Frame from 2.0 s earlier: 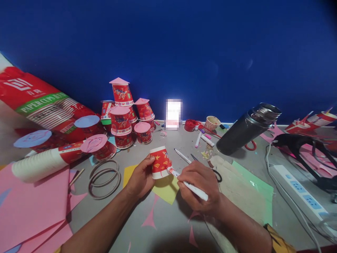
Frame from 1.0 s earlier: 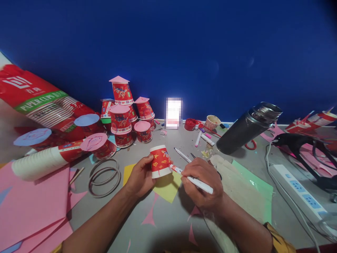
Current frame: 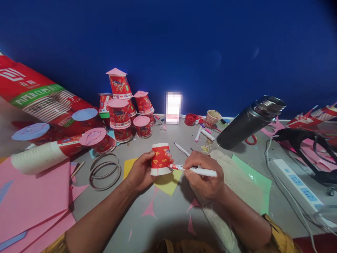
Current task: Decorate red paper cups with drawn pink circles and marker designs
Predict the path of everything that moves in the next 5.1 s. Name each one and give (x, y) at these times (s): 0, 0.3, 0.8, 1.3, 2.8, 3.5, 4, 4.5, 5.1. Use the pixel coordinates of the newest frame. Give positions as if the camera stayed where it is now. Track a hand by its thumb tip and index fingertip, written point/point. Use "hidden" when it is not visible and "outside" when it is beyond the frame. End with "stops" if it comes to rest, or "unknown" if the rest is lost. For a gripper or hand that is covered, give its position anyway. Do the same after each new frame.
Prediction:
white marker with red-stained tip: (194, 170) (195, 170) (194, 169) (195, 168) (193, 171) (192, 173) (193, 174) (190, 178) (199, 162)
left hand: (156, 153)/(165, 151) (156, 153)/(166, 151) (156, 154)/(167, 152) (158, 155)/(166, 153) (162, 156)/(167, 152) (164, 157)/(168, 152) (166, 157)/(168, 152) (166, 158)/(168, 153) (158, 151)/(165, 151)
right hand: (188, 169)/(185, 173) (188, 169)/(186, 173) (188, 169)/(186, 173) (188, 167)/(186, 172) (187, 168)/(185, 173) (186, 170)/(184, 177) (186, 173)/(184, 179) (184, 175)/(184, 181) (193, 162)/(191, 162)

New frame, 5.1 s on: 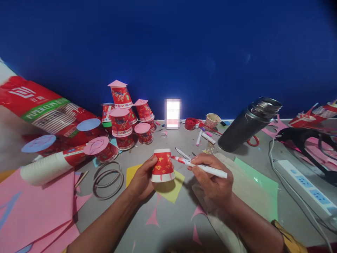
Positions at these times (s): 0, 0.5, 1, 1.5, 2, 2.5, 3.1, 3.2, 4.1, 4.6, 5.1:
white marker with red-stained tip: (199, 167) (194, 173) (189, 178) (191, 178) (195, 174) (192, 177) (191, 180) (190, 181) (193, 178) (192, 178) (189, 181)
right hand: (193, 167)/(191, 167) (187, 171)/(185, 173) (182, 176)/(179, 180) (184, 175)/(181, 180) (188, 171)/(187, 176) (187, 175)/(186, 182) (185, 177)/(182, 183) (184, 178)/(181, 184) (186, 176)/(184, 182) (184, 178)/(182, 185) (182, 179)/(180, 186)

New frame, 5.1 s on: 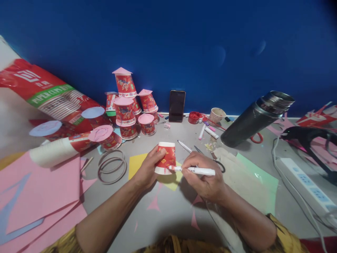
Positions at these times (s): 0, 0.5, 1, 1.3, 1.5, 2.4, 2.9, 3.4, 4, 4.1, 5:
red patterned paper cup with white rim: (166, 158) (163, 155) stops
white marker with red-stained tip: (192, 170) (222, 133) (197, 165) (189, 164) (189, 162) (188, 158) (190, 158) (192, 155) stops
left hand: (168, 149)/(170, 151) (161, 146)/(165, 148) (159, 143)/(166, 146) (160, 144)/(168, 147) (160, 143)/(168, 147) (162, 143)/(167, 148) (163, 143)/(167, 148) (163, 143)/(167, 148) (162, 143)/(168, 148) stops
right hand: (185, 168)/(183, 174) (217, 133)/(214, 135) (193, 167)/(190, 165) (187, 169)/(182, 168) (188, 166)/(184, 167) (184, 160)/(182, 162) (185, 159)/(184, 162) (188, 155)/(186, 159) stops

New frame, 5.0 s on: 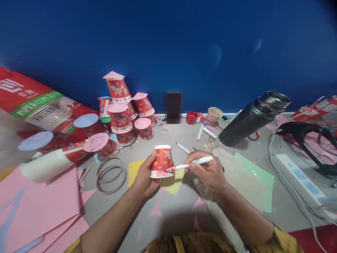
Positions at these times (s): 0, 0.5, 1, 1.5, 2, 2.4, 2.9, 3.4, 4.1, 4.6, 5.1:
white marker with red-stained tip: (191, 164) (195, 161) (193, 166) (194, 164) (191, 167) (193, 168) (191, 173) (194, 169) (194, 171) (195, 168) (199, 166)
left hand: (158, 150)/(168, 153) (160, 150)/(168, 152) (161, 151)/(168, 155) (161, 151)/(167, 155) (162, 153)/(167, 157) (164, 153)/(168, 157) (166, 153)/(166, 155) (162, 152)/(166, 156) stops
right hand: (188, 165)/(185, 167) (193, 161)/(189, 163) (187, 165)/(186, 167) (187, 164)/(187, 166) (186, 166)/(185, 169) (187, 167)/(187, 171) (186, 170)/(185, 175) (189, 168)/(189, 172) (189, 168)/(189, 172) (190, 167)/(190, 171) (194, 164)/(192, 168)

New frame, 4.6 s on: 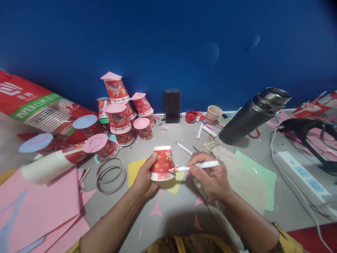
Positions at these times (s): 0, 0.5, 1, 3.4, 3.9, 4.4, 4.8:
red patterned paper cup with white rim: (163, 164) (163, 164) (160, 160) hidden hidden (152, 161) (153, 155)
white marker with red-stained tip: (194, 167) (198, 165) (204, 158) (197, 110) (198, 109) (198, 110) (205, 107)
left hand: (159, 151)/(167, 156) (159, 151)/(167, 155) (154, 147)/(165, 149) unknown
right hand: (189, 166)/(189, 169) (193, 162)/(191, 167) (201, 153)/(200, 153) (195, 110)/(194, 111) (195, 108)/(195, 110) (197, 109)/(196, 111) (199, 103)/(202, 108)

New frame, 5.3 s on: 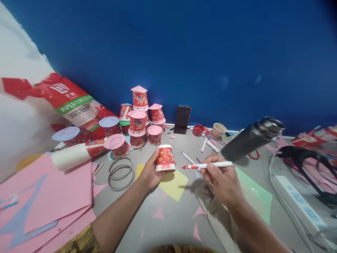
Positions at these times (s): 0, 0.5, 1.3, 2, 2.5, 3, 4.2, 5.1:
red patterned paper cup with white rim: (165, 158) (171, 164) (175, 168) (170, 164) (170, 164) (166, 161) (176, 165) (169, 165)
white marker with red-stained tip: (207, 165) (198, 164) (189, 161) (206, 166) (204, 168) (204, 170) (195, 172) (204, 171)
left hand: (160, 149)/(170, 151) (161, 150)/(174, 153) (171, 183)/(174, 149) (166, 174)/(168, 151) (166, 173)/(168, 149) (162, 171)/(166, 148) (171, 182)/(171, 150) (167, 172)/(168, 151)
right hand: (206, 162)/(205, 166) (185, 178)/(192, 155) (178, 187)/(183, 154) (204, 166)/(199, 165) (199, 168)/(198, 169) (199, 170)/(198, 170) (189, 176)/(186, 176) (200, 170)/(199, 171)

